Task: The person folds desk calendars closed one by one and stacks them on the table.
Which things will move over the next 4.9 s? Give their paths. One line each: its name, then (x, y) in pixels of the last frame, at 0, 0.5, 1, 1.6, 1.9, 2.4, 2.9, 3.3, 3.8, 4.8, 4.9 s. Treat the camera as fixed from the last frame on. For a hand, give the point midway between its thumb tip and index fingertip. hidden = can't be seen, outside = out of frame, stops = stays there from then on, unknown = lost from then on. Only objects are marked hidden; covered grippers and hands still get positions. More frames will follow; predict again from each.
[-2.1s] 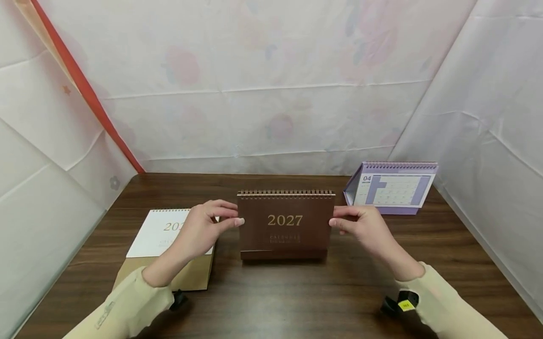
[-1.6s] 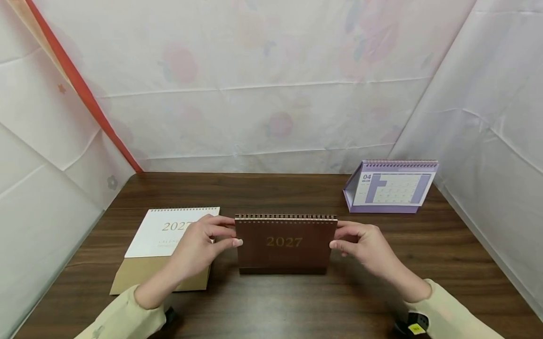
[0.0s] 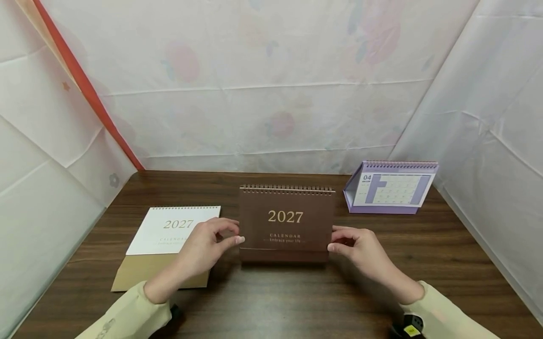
brown 2027 desk calendar: (285, 224) (285, 228) (282, 237) (282, 243) stops
left hand: (234, 238) (238, 225) (238, 229) (239, 234) (240, 235) (242, 246) (251, 266) (254, 273) unknown
right hand: (320, 245) (321, 230) (314, 234) (312, 239) (312, 240) (310, 247) (300, 267) (298, 273) (297, 273) (308, 260) (308, 262)

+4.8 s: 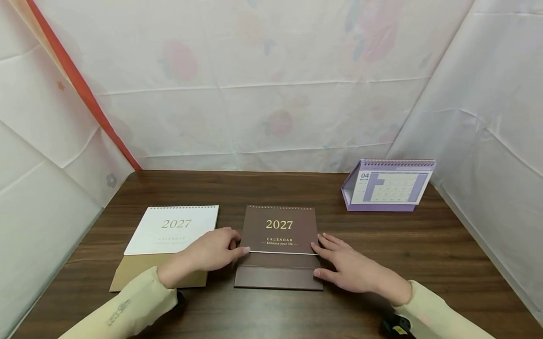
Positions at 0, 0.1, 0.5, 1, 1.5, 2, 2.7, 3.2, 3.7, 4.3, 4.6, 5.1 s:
brown 2027 desk calendar: (279, 245) (279, 245) (279, 244) (279, 243) (277, 240) (268, 240) (226, 240) (191, 238) (171, 242) stops
left hand: (235, 249) (236, 249) (236, 244) (238, 236) (233, 234) (222, 231) (190, 230) (153, 230) (131, 228) (133, 228) (152, 223) (224, 224)
right hand: (306, 259) (305, 261) (306, 262) (306, 260) (308, 237) (302, 233) (259, 232) (224, 226) (204, 235) (205, 238) (217, 239) (282, 221)

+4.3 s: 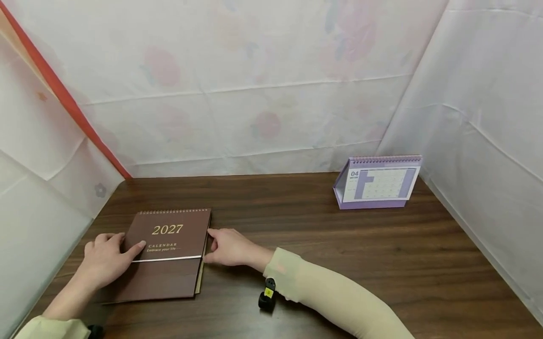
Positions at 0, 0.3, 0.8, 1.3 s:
left hand: (122, 238) (141, 231) (215, 229) unknown
right hand: (197, 244) (208, 244) (274, 223) unknown

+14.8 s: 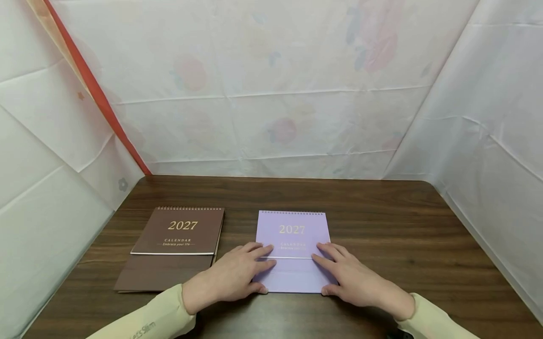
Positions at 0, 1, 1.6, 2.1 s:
left hand: (264, 278) (250, 253) (250, 251) unknown
right hand: (309, 274) (320, 262) (320, 264) unknown

